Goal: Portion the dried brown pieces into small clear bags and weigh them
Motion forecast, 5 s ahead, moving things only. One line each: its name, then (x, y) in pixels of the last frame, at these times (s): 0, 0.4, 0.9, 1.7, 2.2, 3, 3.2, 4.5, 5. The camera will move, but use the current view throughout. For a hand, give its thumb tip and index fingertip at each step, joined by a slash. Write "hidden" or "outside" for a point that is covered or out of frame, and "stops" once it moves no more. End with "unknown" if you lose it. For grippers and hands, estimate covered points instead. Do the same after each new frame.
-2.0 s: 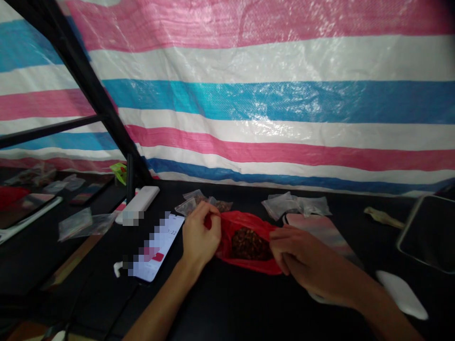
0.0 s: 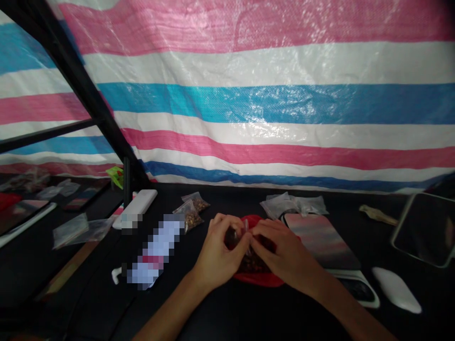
small clear zip bag: (247, 235) (244, 223) (258, 226) (249, 233) (258, 232) (262, 218) (287, 187) (296, 196) hidden
small clear zip bag: (188, 216) (188, 216) (188, 216) (188, 216) (188, 216) (188, 216) (188, 216) hidden (219, 207)
left hand: (244, 234)/(244, 237) (241, 234)/(244, 237) (253, 248)/(260, 246) (249, 245)/(250, 220) (258, 251)/(253, 216) (229, 221)/(226, 206) (207, 216)/(203, 204) (212, 218)/(219, 212) (220, 216)/(227, 214)
right hand: (251, 237)/(251, 246) (262, 228)/(263, 234) (262, 220)/(263, 200) (260, 244)/(254, 213) (262, 234)/(256, 219) (278, 214)/(276, 214) (306, 195)/(308, 189) (300, 203)/(300, 204) (283, 211)/(277, 207)

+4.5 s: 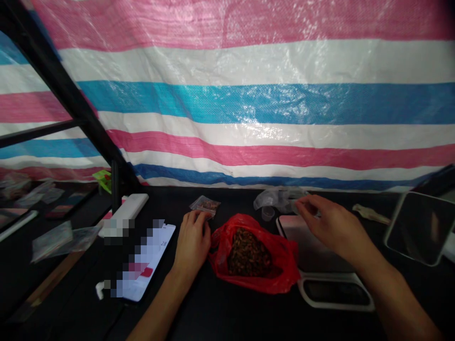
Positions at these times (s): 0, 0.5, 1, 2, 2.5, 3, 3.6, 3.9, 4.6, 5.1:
small clear zip bag: hidden (209, 214) (232, 234) (246, 252) (242, 258) (236, 259) (227, 255) (242, 256) (249, 256) (252, 253)
left hand: (205, 224)/(212, 218) (212, 222)/(220, 219) (225, 238)/(233, 229) (239, 245)/(240, 244) (238, 240)/(239, 248) (235, 246)/(237, 252) (226, 248)/(228, 257) (246, 266)/(249, 260) (256, 275)/(244, 223) (257, 269)/(248, 239)
right hand: (295, 207)/(294, 207) (277, 215)/(271, 211) (259, 229)/(249, 223) (245, 238)/(244, 247) (244, 247)/(243, 252) (244, 247)/(245, 253) (246, 240)/(239, 228) (256, 231)/(244, 216) (248, 249)/(246, 213) (249, 248)/(245, 212)

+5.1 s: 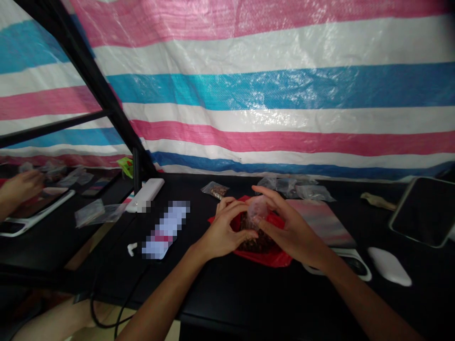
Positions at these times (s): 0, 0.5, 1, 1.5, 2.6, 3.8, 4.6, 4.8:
small clear zip bag: (257, 211) (260, 212) (283, 187) hidden hidden hidden hidden hidden
small clear zip bag: (215, 190) (215, 190) (215, 190) (219, 190) (249, 194) (256, 202) (269, 205) (269, 204)
left hand: (262, 237)/(255, 214) (256, 224)/(250, 218) (233, 203)/(234, 194) (222, 192)/(218, 187) (239, 206)/(256, 201) (252, 210)/(253, 216) (272, 232)/(262, 205) (271, 228)/(267, 201)
right hand: (255, 218)/(253, 189) (264, 209)/(258, 196) (299, 184)/(300, 183) unknown

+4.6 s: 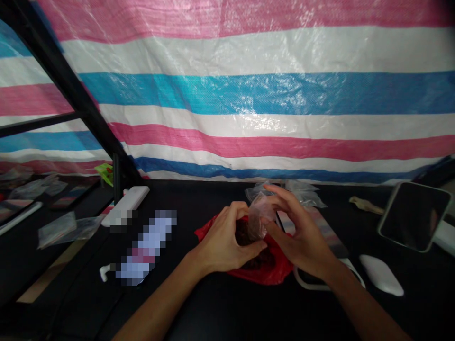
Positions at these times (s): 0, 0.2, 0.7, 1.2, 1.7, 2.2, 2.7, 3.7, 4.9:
red plastic bag of dried brown pieces: (256, 258) (256, 258) (256, 258) (256, 258) (256, 258) (256, 258) (247, 239) (235, 247) (239, 250)
small clear zip bag: (260, 216) (261, 215) (257, 217) (253, 218) (289, 177) (286, 190) (284, 193) hidden hidden
left hand: (264, 245)/(253, 215) (263, 241)/(258, 211) (260, 235)/(260, 217) (258, 234)/(258, 218) (223, 199)/(232, 203) (224, 199)/(230, 207) (230, 252)/(226, 229) (208, 261)/(217, 237) (240, 205)/(246, 211)
right hand: (265, 219)/(265, 187) (265, 220)/(266, 188) (270, 215)/(267, 202) (273, 213)/(268, 207) (310, 182)/(306, 182) (297, 189)/(296, 189) (274, 226)/(269, 230) (292, 230)/(273, 238) (291, 200)/(285, 188)

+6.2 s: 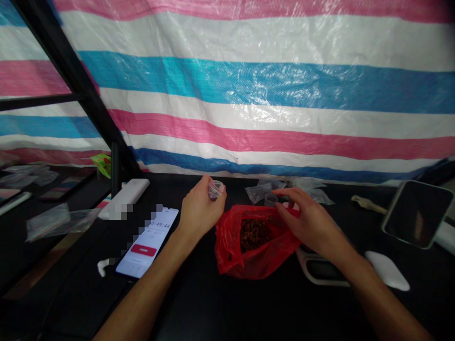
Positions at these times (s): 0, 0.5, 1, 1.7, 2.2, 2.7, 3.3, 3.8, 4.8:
small clear zip bag: (215, 189) (241, 233) (220, 237) (224, 256) (217, 243) (214, 241) (205, 220) (242, 204) (245, 211)
small clear plastic cup: (271, 199) (271, 199) (260, 201) (269, 229) (252, 230) (249, 230) (251, 223) (266, 196) (261, 209)
left hand: (222, 186)/(215, 191) (242, 236)/(235, 229) (220, 240)/(223, 239) (232, 253)/(223, 247) (229, 240)/(220, 235) (233, 237)/(224, 235) (214, 223)/(205, 199) (246, 213)/(249, 194) (255, 221)/(255, 210)
right hand: (278, 203)/(272, 192) (271, 199)/(269, 189) (262, 203)/(261, 193) (271, 229)/(267, 223) (255, 235)/(252, 230) (248, 237)/(244, 229) (245, 227)/(241, 214) (266, 206)/(266, 193) (255, 217)/(256, 204)

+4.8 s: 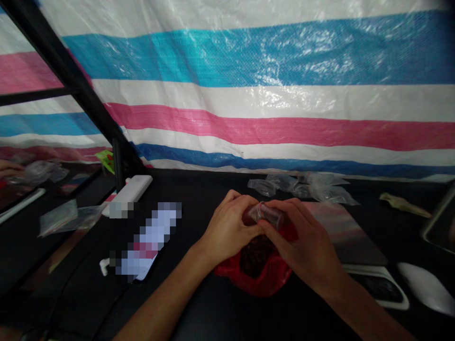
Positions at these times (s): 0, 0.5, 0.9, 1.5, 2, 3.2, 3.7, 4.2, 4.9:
small clear zip bag: (252, 214) (254, 212) (251, 209) (253, 212) (230, 195) (235, 203) (235, 204) (241, 211) (244, 218)
small clear plastic cup: (270, 216) (271, 211) (265, 211) (265, 212) (260, 226) (263, 222) (263, 226) (263, 211) (254, 218)
left hand: (263, 225)/(263, 213) (268, 221)/(265, 199) (257, 217)/(257, 196) (267, 219)/(261, 201) (244, 200)/(233, 199) (244, 210)/(244, 205) (249, 207)/(244, 202) (245, 209)/(248, 207) (258, 225)/(254, 221)
right hand: (262, 222)/(264, 207) (269, 218)/(275, 204) (270, 222)/(268, 210) (273, 220)/(268, 203) (271, 228)/(254, 219) (268, 226)/(257, 217) (265, 231)/(252, 219) (271, 217)/(265, 204) (269, 231)/(257, 219)

